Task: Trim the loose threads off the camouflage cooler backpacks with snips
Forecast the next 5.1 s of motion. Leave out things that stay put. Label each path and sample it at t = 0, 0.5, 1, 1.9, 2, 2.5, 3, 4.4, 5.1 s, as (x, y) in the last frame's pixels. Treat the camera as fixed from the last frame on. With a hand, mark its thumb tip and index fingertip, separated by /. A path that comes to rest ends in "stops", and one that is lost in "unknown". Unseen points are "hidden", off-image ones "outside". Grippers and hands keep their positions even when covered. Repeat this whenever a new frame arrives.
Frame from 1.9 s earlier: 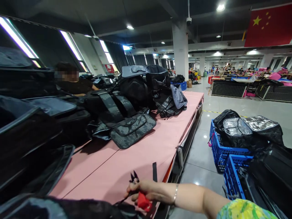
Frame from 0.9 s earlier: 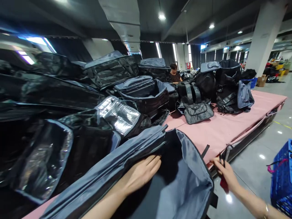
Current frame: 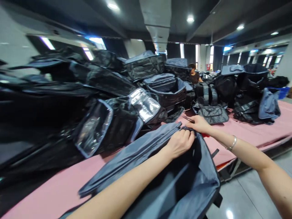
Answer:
camouflage cooler backpack with grey lining: (164, 173) (156, 185) (151, 186) (142, 191) (142, 187) (155, 179) (156, 178) (160, 177) (160, 175)
black thread snips with red tag: (189, 119) (189, 117) (189, 115) (166, 122) (167, 123) (167, 126) (170, 126) (160, 136) (173, 131)
left hand: (191, 137)/(190, 137) (176, 143)/(176, 145) (84, 197)/(102, 187) (94, 170)/(97, 167) (109, 164)/(112, 160) (153, 140)/(151, 147) (154, 141)/(150, 147) (154, 143)/(151, 149) (163, 143)/(160, 142)
right hand: (185, 124)/(189, 128) (185, 121)/(190, 124) (185, 118)/(188, 120) (167, 128)/(166, 129) (167, 128)/(167, 129) (168, 133)/(169, 133) (167, 131)/(167, 128) (164, 136)/(159, 133) (176, 130)/(173, 127)

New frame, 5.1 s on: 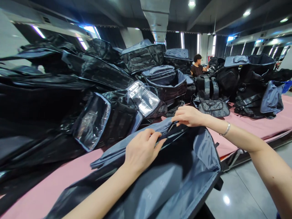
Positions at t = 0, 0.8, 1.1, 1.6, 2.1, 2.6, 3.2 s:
camouflage cooler backpack with grey lining: (160, 170) (161, 172) (159, 174) (157, 178) (156, 178) (159, 176) (159, 175)
black thread snips with red tag: (172, 125) (171, 126) (179, 125) (173, 142) (174, 141) (176, 142) (172, 141)
left hand: (162, 139)/(159, 137) (158, 141)/(158, 146) (150, 148)/(153, 140) (153, 154)/(160, 151) (155, 153)/(159, 151) (161, 142)/(160, 145) (162, 143)/(159, 149)
right hand: (175, 125)/(172, 122) (173, 126)/(171, 124) (178, 129)/(176, 124) (174, 146)/(174, 140) (174, 145)/(176, 140) stops

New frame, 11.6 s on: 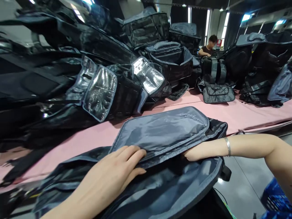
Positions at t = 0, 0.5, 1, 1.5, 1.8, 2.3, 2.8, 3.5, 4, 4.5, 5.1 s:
camouflage cooler backpack with grey lining: (153, 163) (149, 154) (145, 114) (156, 134) (156, 134) (155, 134) (154, 134) (154, 135) (152, 134) (158, 127) (159, 127)
black thread snips with red tag: hidden hidden hidden (191, 142) (191, 141) (188, 149) (187, 148) (182, 147) (181, 146) (209, 147) (211, 129)
left hand: (144, 166)/(145, 161) (129, 134)/(135, 133) (139, 134)/(152, 119) (152, 160)/(161, 147) (162, 166)/(160, 161) (169, 150)/(169, 156) (175, 149)/(173, 153) (175, 150)/(172, 153) (175, 150)/(172, 153) (168, 147)/(167, 152) (158, 154)/(157, 156)
right hand: (185, 155)/(186, 160) (172, 119)/(165, 118) (186, 139)/(179, 140) (185, 143)/(185, 149) (185, 142)/(186, 150) (183, 150)/(182, 153) (190, 149)/(189, 149) (184, 148)/(187, 148) (184, 147)/(186, 148) (203, 147)/(202, 145) (206, 129)/(206, 133)

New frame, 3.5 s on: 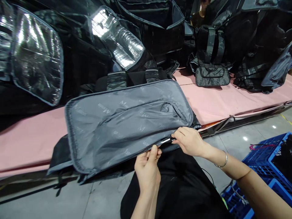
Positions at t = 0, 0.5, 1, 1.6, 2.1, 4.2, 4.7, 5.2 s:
camouflage cooler backpack with grey lining: (128, 127) (124, 125) (134, 116) (136, 115) (135, 118) (158, 133) (158, 146) (151, 134)
black thread snips with red tag: (168, 141) (168, 139) (201, 138) (203, 117) (198, 128) hidden (201, 128) (207, 119)
left hand: (159, 145)/(156, 147) (159, 145)/(156, 147) (149, 142)/(148, 147) (137, 149)/(137, 150) (138, 158)/(133, 155) (115, 172)/(119, 171) (117, 169)/(116, 168) (101, 172)/(111, 169)
right hand: (171, 141)/(174, 141) (171, 140)/(174, 141) (194, 139)/(192, 136) (198, 116)/(198, 121) (193, 127)/(194, 131) unknown

